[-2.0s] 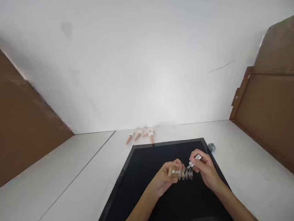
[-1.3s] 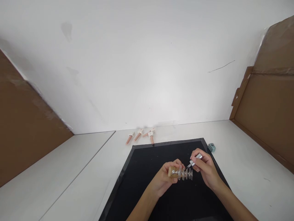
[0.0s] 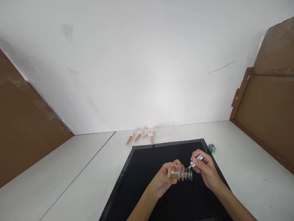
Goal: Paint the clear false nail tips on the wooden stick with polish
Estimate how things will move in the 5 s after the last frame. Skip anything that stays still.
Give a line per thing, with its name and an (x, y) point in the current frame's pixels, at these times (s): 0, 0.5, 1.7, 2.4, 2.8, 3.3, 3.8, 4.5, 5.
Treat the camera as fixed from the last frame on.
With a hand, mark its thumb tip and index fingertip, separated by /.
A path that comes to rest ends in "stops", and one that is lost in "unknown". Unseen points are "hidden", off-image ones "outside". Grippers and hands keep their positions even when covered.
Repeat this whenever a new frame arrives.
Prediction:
left hand: (177, 184)/(178, 169) (179, 183)/(179, 168) (179, 184)/(180, 169) (178, 184)/(179, 170) (178, 182)/(179, 168) (180, 180)/(180, 167) (177, 175)/(181, 162) (177, 164)/(185, 160) (178, 163)/(186, 160)
right hand: (192, 157)/(193, 164) (189, 163)/(191, 168) (190, 159)/(193, 166) (192, 154)/(193, 161) (192, 156)/(193, 163) (190, 158)/(192, 164) (194, 152)/(193, 158) (196, 157)/(194, 159) (194, 158)/(192, 165)

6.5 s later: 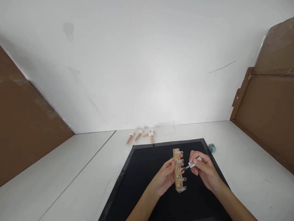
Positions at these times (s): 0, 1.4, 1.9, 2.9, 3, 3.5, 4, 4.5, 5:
right hand: (193, 158)/(191, 167) (190, 163)/(188, 166) (193, 160)/(193, 167) (193, 160)/(192, 164) (192, 161)/(191, 165) (191, 160)/(192, 166) (193, 158)/(193, 164) (190, 160)/(192, 166) (193, 159)/(196, 164)

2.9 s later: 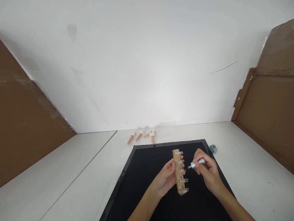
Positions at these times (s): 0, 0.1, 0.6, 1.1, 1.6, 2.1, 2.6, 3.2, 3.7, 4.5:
right hand: (195, 161)/(193, 166) (194, 162)/(192, 166) (192, 161)/(193, 167) (195, 160)/(195, 165) (191, 162)/(193, 168) (194, 160)/(197, 166) (193, 159)/(190, 161) (190, 161)/(189, 164) stops

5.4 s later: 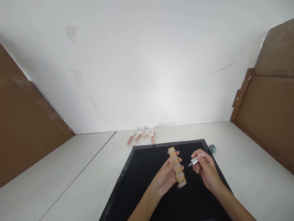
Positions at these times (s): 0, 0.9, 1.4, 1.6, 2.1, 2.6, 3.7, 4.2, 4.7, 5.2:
wooden stick with clear nail tips: (177, 167) (179, 165) (179, 166) (180, 166) (181, 167) (183, 168) (184, 168) (183, 168) stops
left hand: (173, 159)/(178, 153) (176, 156)/(179, 155) (177, 157)/(182, 157) (178, 159)/(183, 158) (179, 162)/(184, 156) (180, 163)/(186, 157) (182, 164)/(188, 158) (181, 164)/(187, 157) stops
right hand: (198, 152)/(192, 159) (198, 151)/(193, 158) (198, 151)/(193, 158) (198, 151)/(193, 159) (191, 160)/(193, 162) (189, 163)/(192, 165) (190, 165)/(193, 167) (191, 164)/(195, 167) (189, 165)/(192, 167) (192, 165)/(195, 168)

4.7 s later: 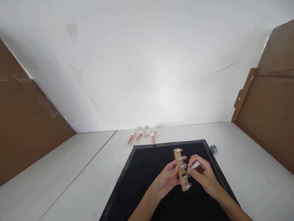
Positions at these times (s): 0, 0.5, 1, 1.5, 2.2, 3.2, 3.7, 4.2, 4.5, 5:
silver-handled nail polish brush: (193, 168) (196, 166) (195, 165) (193, 167) (193, 167) (195, 167) (194, 168) (198, 165) (192, 169) (198, 162)
left hand: (179, 166)/(185, 158) (177, 166)/(184, 159) (176, 166)/(182, 158) (176, 167)/(182, 158) (175, 166)/(180, 157) (175, 167)/(179, 159) (175, 166)/(179, 159) (174, 168)/(178, 159) stops
right hand: (187, 168)/(190, 170) (190, 168)/(194, 171) (189, 166)/(192, 168) (188, 168)/(191, 171) (188, 168)/(191, 171) (191, 167)/(193, 171) (191, 169)/(193, 173) (192, 166)/(195, 169) (187, 169)/(189, 172) (193, 162)/(194, 163)

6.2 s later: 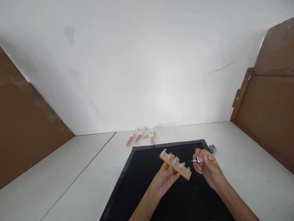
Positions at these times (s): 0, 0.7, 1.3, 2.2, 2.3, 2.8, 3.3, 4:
silver-handled nail polish brush: (200, 160) (196, 163) (197, 162) (197, 163) (196, 164) (199, 159) (197, 166) (197, 164)
right hand: (204, 154)/(201, 165) (194, 162)/(192, 165) (193, 160)/(193, 165) (194, 160)/(192, 167) (192, 162)/(192, 168) (196, 155)/(197, 163) (195, 166)/(192, 171) (192, 160)/(196, 169)

